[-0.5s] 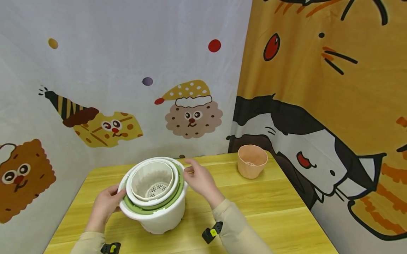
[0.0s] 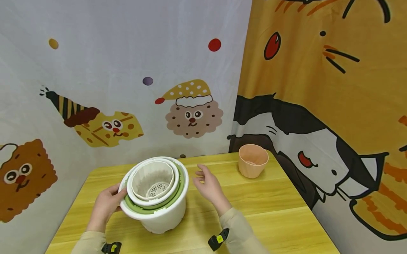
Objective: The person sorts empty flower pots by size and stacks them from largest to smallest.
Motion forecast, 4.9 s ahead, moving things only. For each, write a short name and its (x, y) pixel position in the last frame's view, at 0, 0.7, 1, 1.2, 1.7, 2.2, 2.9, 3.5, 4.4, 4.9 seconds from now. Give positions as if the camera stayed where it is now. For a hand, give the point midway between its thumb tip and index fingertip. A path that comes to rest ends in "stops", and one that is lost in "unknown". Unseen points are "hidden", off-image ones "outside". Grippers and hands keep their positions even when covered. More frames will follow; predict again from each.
right hand: (196, 172) (217, 184) (231, 185) (239, 187) (251, 188) (260, 185) (270, 173) (271, 162) (268, 165) (267, 169)

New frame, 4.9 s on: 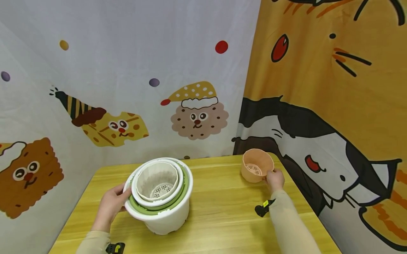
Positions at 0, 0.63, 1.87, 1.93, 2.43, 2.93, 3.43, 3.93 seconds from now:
small peach flower pot: (257, 165) (255, 170) (206, 153) (203, 152) (186, 150) (169, 162) (161, 169) (153, 176)
right hand: (273, 172) (273, 176) (226, 151) (224, 150) (208, 147) (189, 153) (180, 158) (182, 156)

